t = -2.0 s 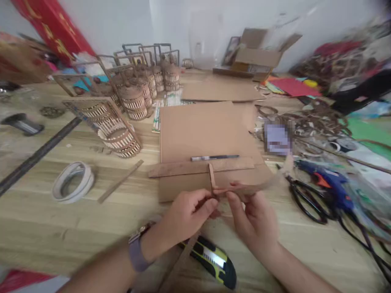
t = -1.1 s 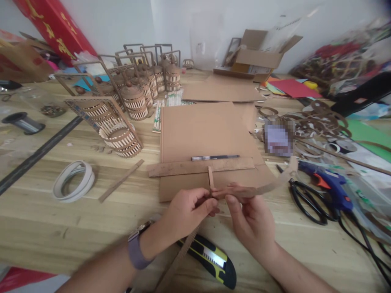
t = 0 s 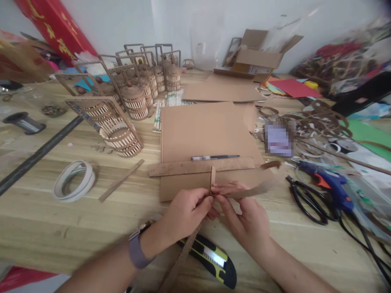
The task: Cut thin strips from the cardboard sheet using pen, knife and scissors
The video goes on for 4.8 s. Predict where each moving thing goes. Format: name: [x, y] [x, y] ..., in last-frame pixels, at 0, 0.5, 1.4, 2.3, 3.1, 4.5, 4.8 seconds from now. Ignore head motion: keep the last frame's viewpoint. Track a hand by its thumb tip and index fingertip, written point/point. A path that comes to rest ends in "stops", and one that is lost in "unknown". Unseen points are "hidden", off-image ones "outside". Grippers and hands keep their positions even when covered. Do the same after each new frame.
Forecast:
long thin cardboard strip: [192, 238] [191, 238] [189, 239] [187, 239] [183, 246] [179, 249] [182, 246]
curled brown paper strip: [266, 184] [272, 173] [253, 163] [255, 163] [249, 165] [258, 163] [257, 162]
left hand: [217, 198]/[220, 209] [221, 199]/[221, 207] [220, 196]/[223, 200] [215, 194]/[219, 199] [212, 198]/[215, 196] [212, 198]/[215, 209] [214, 194]/[215, 200]
right hand: [218, 195]/[216, 196] [223, 194]/[220, 193] [223, 191]/[220, 191] [215, 196]/[215, 195] [221, 199]/[221, 201] [226, 189]/[222, 188] [223, 192]/[219, 192]

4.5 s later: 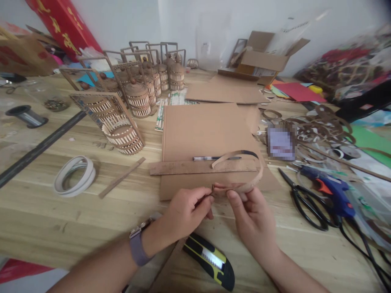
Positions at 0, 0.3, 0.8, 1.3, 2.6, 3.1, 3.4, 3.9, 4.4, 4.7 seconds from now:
long thin cardboard strip: [178, 248] [182, 247] [183, 250] [181, 244] [219, 189] [149, 139] [156, 164] [163, 110] [216, 165] [199, 153]
curled brown paper strip: [261, 165] [261, 164] [261, 164] [261, 162] [242, 147] [230, 151] [218, 162] [206, 167] [204, 168] [222, 162]
short thin cardboard strip: [122, 177] [122, 177] [122, 177] [122, 177] [122, 177] [136, 169] [167, 197] [152, 173] [140, 156] [140, 156]
left hand: [213, 199]/[215, 210] [215, 195]/[215, 201] [213, 200]/[216, 205] [213, 200]/[215, 208] [147, 237]/[154, 249] [129, 175]/[130, 179] [169, 185]/[164, 187] [143, 144]/[143, 148] [212, 206]/[208, 212] [192, 193]/[193, 198]
right hand: [228, 190]/[223, 189] [225, 194]/[220, 194] [225, 196]/[221, 197] [234, 183]/[231, 186] [267, 170]/[253, 173] [231, 181]/[231, 194] [218, 191]/[212, 194] [209, 194]/[207, 200] [209, 201]/[205, 204] [220, 191]/[214, 196]

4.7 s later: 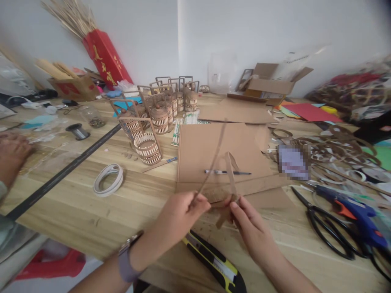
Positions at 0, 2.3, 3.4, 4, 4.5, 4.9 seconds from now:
yellow and black utility knife: [215, 261] [215, 183] [196, 184] stops
wide cardboard strip: [241, 188] [241, 188] [225, 186] [220, 200] [216, 200] [216, 202]
long thin cardboard strip: [211, 165] [147, 187] stops
left hand: [205, 201]/[205, 207] [209, 183]/[211, 175] [211, 188]/[216, 189] [189, 206]/[195, 203] [171, 205]/[176, 195] [171, 206]/[178, 198]
right hand: [230, 200]/[224, 207] [302, 238]/[290, 220] [275, 204]/[270, 200] [262, 207]/[253, 197] [264, 213]/[254, 198] [258, 213]/[249, 200]

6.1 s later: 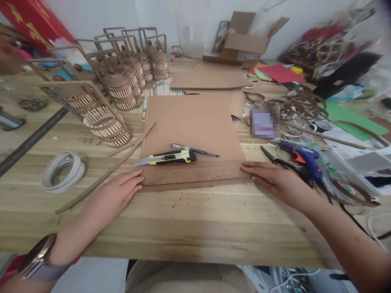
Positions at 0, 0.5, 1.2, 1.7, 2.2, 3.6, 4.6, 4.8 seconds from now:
left hand: [141, 188]/[143, 180] [139, 189]/[143, 181] [139, 187]/[146, 180] [140, 187]/[146, 180] [143, 181]/[163, 180] unknown

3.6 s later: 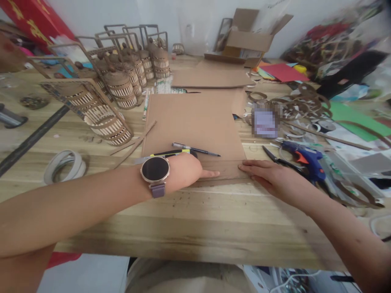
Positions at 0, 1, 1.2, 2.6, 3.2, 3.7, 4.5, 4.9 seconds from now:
black and clear pen: [196, 149] [196, 149] [196, 149] [195, 149] [256, 139] [256, 186] [256, 186] [287, 172]
right hand: [253, 174]/[237, 168] [254, 176]/[236, 169] [255, 176]/[236, 169] [221, 153]/[215, 154] [240, 142]/[244, 143] [233, 177]/[231, 172] [234, 177]/[231, 172] [261, 162]/[251, 159]

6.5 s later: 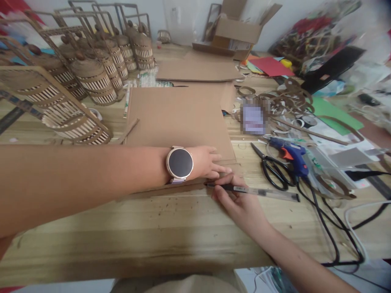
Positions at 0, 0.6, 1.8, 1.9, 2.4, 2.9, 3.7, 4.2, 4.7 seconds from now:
black and clear pen: [252, 191] [264, 187] [245, 191] [248, 191] [309, 185] [257, 202] [220, 198] [197, 197] [233, 191]
left hand: [186, 171]/[204, 183] [188, 172]/[203, 184] [183, 173]/[208, 184] [182, 173]/[207, 183] [182, 171]/[204, 184] [164, 171]/[199, 182] [155, 175]/[191, 184] stops
right hand: [214, 185]/[219, 191] [228, 181]/[230, 185] [213, 186]/[213, 192] [216, 184]/[216, 190] [263, 175]/[263, 178] [241, 180]/[229, 174] [188, 194]/[186, 195] [169, 192]/[168, 193] [201, 186]/[201, 189]

